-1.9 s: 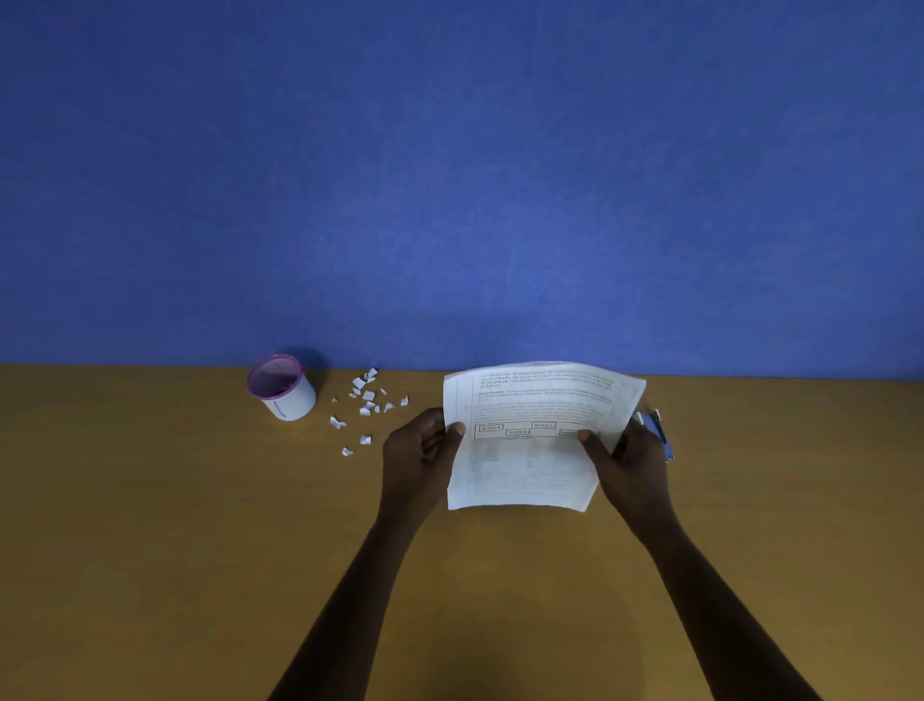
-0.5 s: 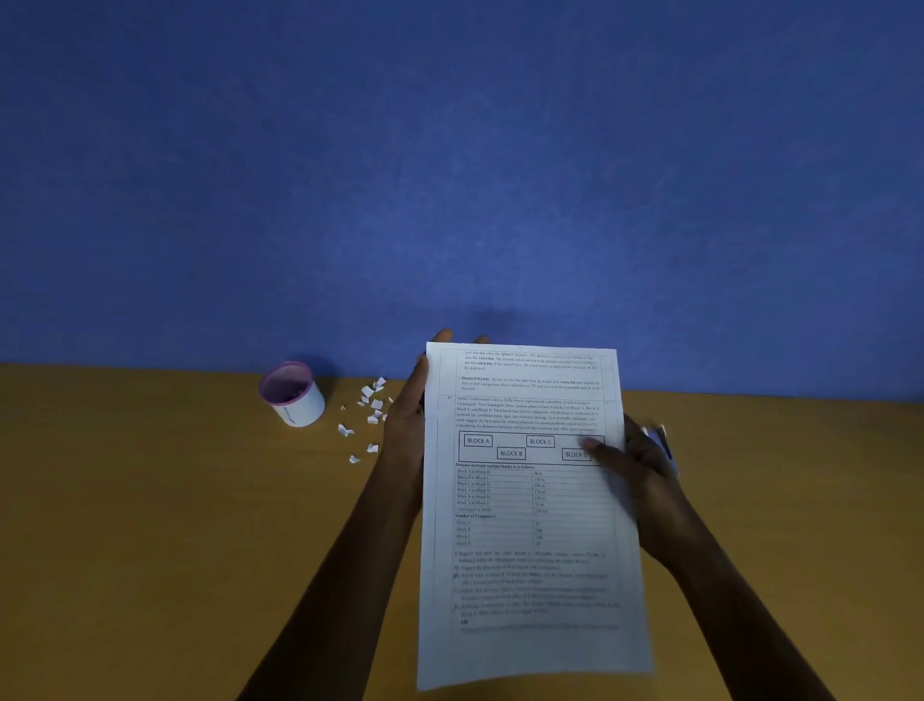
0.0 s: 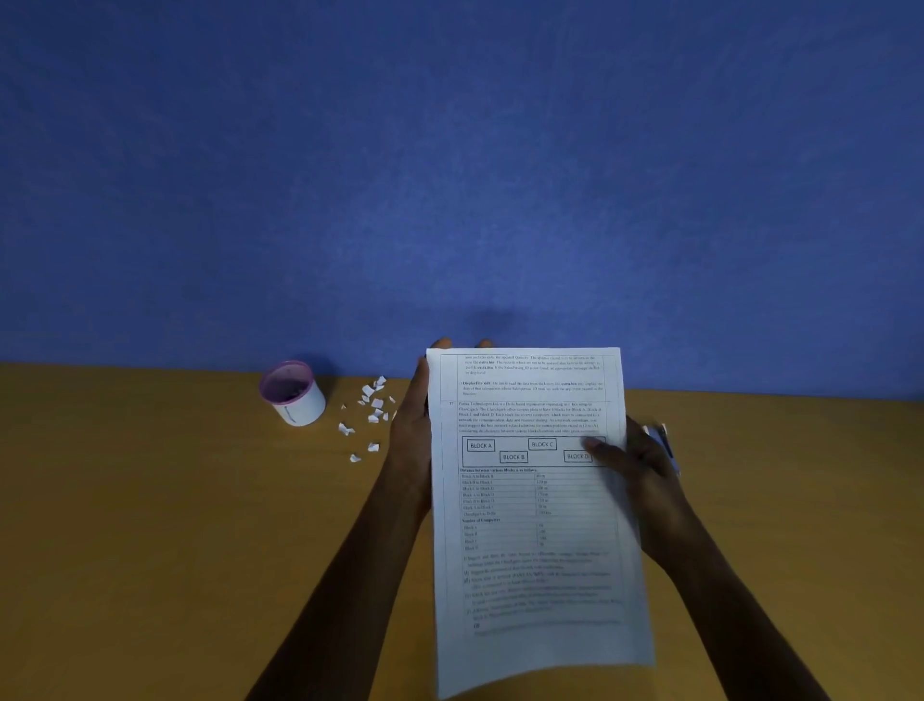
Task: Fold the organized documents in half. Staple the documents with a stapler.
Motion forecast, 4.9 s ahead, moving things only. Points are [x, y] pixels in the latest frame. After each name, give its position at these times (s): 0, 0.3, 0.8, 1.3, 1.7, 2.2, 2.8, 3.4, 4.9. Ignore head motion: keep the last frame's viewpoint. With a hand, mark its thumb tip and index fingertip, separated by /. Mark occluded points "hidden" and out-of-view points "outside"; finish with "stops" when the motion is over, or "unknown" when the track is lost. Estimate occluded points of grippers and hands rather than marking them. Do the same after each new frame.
stack of printed documents: [534, 506] [541, 494] [538, 470] [549, 454] [549, 435] [515, 386] [500, 398] [494, 390] [461, 431]
small blue stapler: [663, 445] [663, 445] [663, 445] [663, 445] [663, 445] [663, 445] [648, 436] [628, 414] [605, 385]
left hand: [436, 364]/[492, 384] [432, 362]/[470, 367] [469, 403]/[478, 388] [482, 392]/[493, 385] [489, 379]/[500, 373] [488, 349]/[491, 354] [489, 352]/[498, 354] [498, 334]/[505, 340] [511, 370]/[519, 381]
right hand: [590, 445]/[581, 412] [598, 442]/[589, 411] [600, 431]/[593, 406] [606, 425]/[604, 401] [610, 414]/[604, 391] [642, 425]/[660, 411] [638, 433]/[650, 431] [630, 404]/[631, 390] [566, 401]/[559, 386]

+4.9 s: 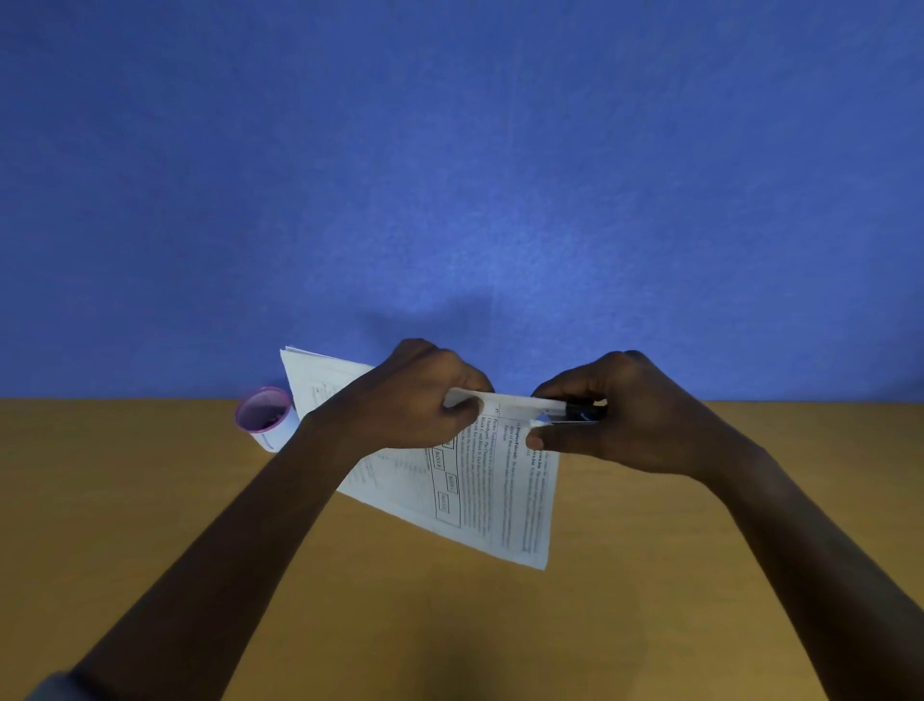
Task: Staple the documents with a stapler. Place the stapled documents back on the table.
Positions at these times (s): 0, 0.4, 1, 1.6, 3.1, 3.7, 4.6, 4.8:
stack of printed documents: [433, 463] [433, 463] [437, 460] [440, 454] [498, 399] [513, 387] [520, 431] [522, 438]
small blue stapler: [569, 415] [571, 416] [573, 414] [596, 374] [613, 440] [615, 448] stops
left hand: [480, 400]/[489, 410] [485, 397]/[495, 412] [484, 398]/[485, 414] [473, 389]/[474, 404] [439, 382]/[455, 362] [440, 359]/[457, 342] [419, 322]/[420, 302] [418, 331]/[422, 311]
right hand: [532, 432]/[525, 416] [536, 439]/[524, 419] [540, 435]/[521, 416] [594, 370]/[569, 361] [613, 449]/[621, 455] [611, 352]/[585, 349] [613, 400]/[605, 381] [612, 404]/[605, 386]

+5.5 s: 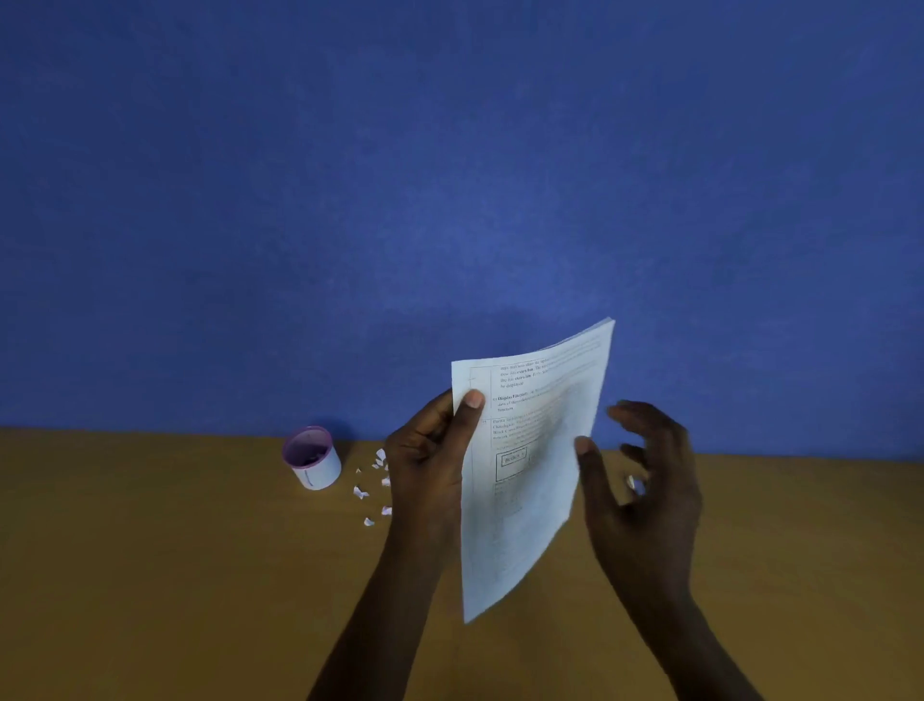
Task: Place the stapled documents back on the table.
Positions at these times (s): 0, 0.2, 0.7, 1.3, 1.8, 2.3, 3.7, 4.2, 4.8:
stack of printed documents: [524, 460] [522, 461] [511, 419] [525, 489] [519, 474] [520, 472] [589, 412] [576, 442] [585, 449]
left hand: [478, 403]/[485, 387] [508, 427]/[516, 407] [539, 444]/[552, 421] [448, 413]/[451, 394] [440, 416]/[443, 407] [441, 417]/[443, 406] [535, 401]/[550, 376] [498, 373]/[512, 355] [522, 461]/[528, 451]
right hand: [586, 439]/[616, 411] [532, 442]/[542, 405] [585, 429]/[554, 434] [640, 414]/[615, 410] [641, 402]/[619, 400] [638, 404]/[616, 404] [569, 442]/[573, 398] [652, 436]/[639, 426] [643, 438]/[636, 428]

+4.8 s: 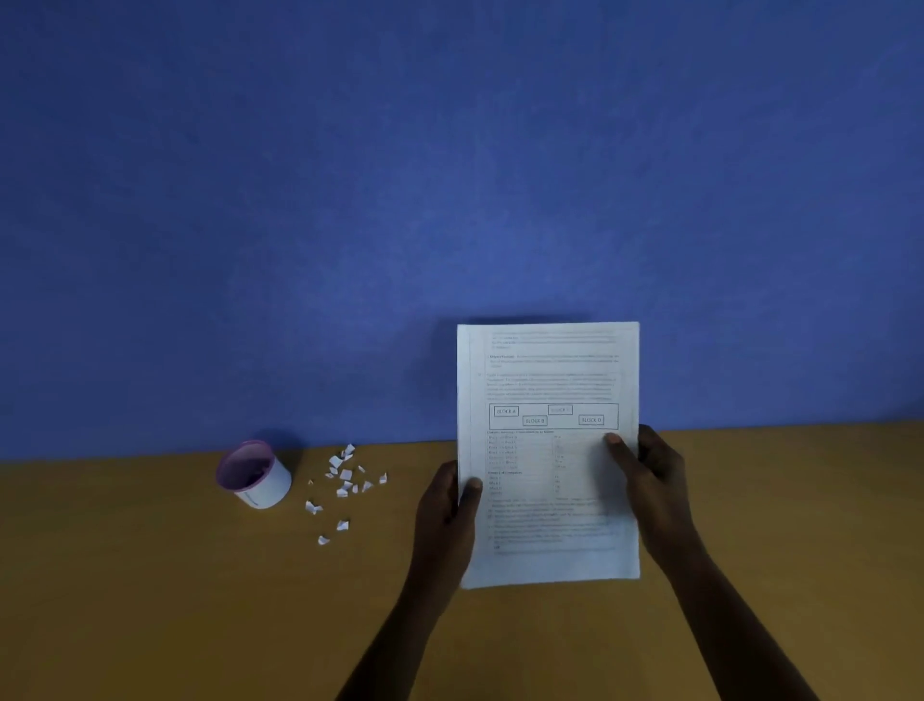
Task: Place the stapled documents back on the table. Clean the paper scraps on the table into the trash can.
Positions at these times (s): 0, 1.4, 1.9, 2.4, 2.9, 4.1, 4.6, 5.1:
stack of printed documents: [549, 454] [536, 522] [536, 523] [539, 514] stops
left hand: [477, 477]/[484, 465] [519, 627]/[489, 556] [530, 630]/[487, 563] [444, 531]/[401, 504] [329, 557]/[291, 541] [306, 561]/[285, 536] stops
right hand: [611, 439]/[604, 428] [573, 613]/[585, 537] [590, 623]/[600, 539] [492, 526]/[502, 484] [392, 575]/[386, 546] [319, 574]/[319, 559] [383, 488]/[381, 466] [347, 481]/[336, 446]

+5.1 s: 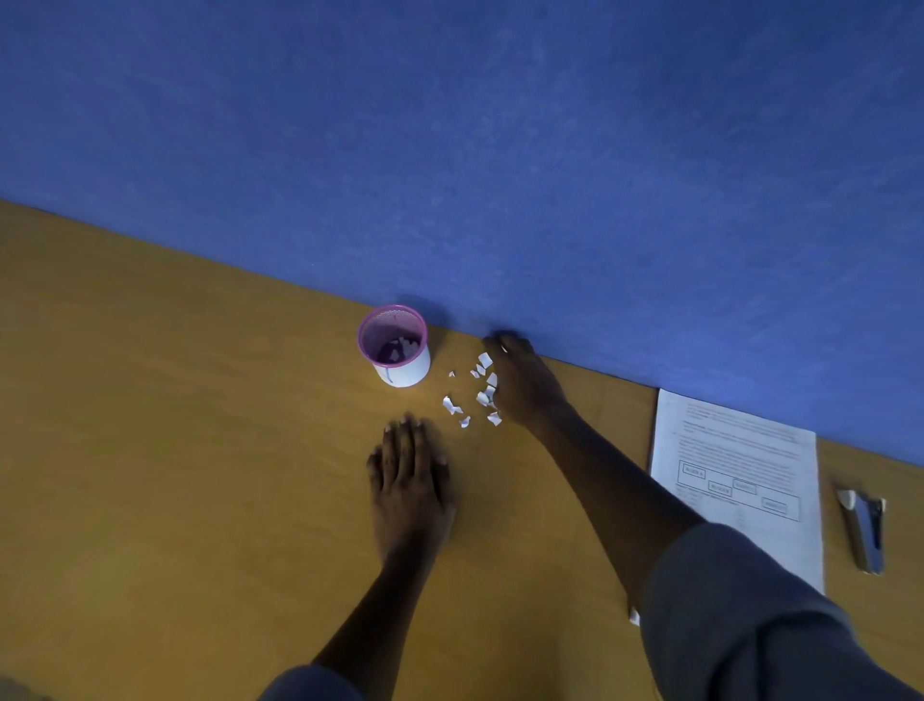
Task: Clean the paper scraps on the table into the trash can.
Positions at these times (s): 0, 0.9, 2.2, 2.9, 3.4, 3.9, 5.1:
bunch of white paper scraps: [482, 390] [470, 401] [481, 421] [481, 431] [467, 352] [397, 345] [477, 435]
right hand: [494, 389]/[490, 342] [478, 403]/[478, 374] [474, 428]/[487, 388] [492, 426]/[485, 425] [458, 354]/[460, 347] [409, 336]/[392, 318] [503, 453]/[494, 420]

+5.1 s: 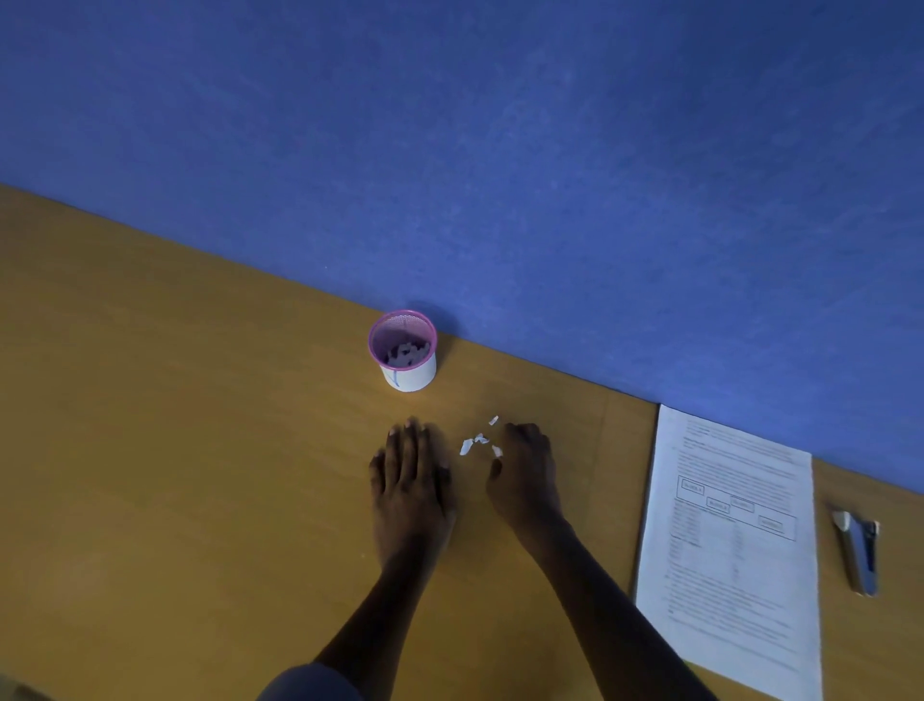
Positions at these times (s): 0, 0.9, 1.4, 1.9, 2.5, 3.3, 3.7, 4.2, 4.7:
bunch of white paper scraps: [481, 442] [477, 444] [483, 437] [477, 410] [468, 374] [406, 352] stops
right hand: [506, 461]/[498, 428] [469, 466]/[466, 458] [469, 452]/[477, 424] [487, 439]/[480, 440] [467, 375]/[469, 364] [452, 350]/[453, 346] [476, 472]/[523, 433] [458, 430]/[490, 396] [415, 454]/[433, 420]

